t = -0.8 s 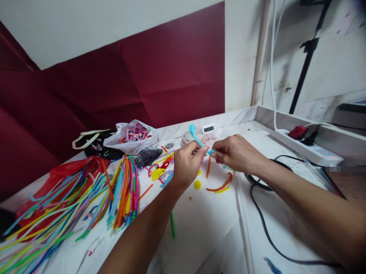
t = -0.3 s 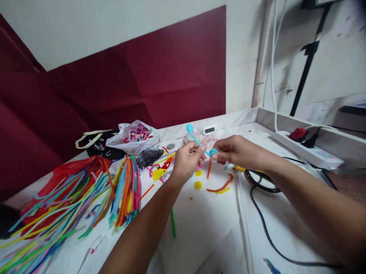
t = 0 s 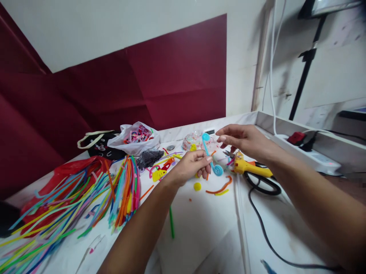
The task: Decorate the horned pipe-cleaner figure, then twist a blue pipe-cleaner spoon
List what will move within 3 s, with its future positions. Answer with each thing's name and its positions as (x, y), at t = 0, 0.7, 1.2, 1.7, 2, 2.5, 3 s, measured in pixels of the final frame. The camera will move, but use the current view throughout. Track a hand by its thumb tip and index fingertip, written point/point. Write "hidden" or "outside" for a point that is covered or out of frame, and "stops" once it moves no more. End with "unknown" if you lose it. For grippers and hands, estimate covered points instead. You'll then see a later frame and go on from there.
left hand: (215, 157)/(208, 166) (216, 166)/(213, 174) (213, 165)/(209, 172) (212, 158)/(207, 168) (212, 154)/(208, 164) (207, 154)/(202, 164) (205, 158)/(202, 163)
right hand: (217, 138)/(216, 138) (221, 150)/(214, 149) (224, 151)/(221, 154) (218, 143)/(219, 146) (214, 139)/(216, 142) (210, 142)/(212, 143) (216, 150)/(213, 156)

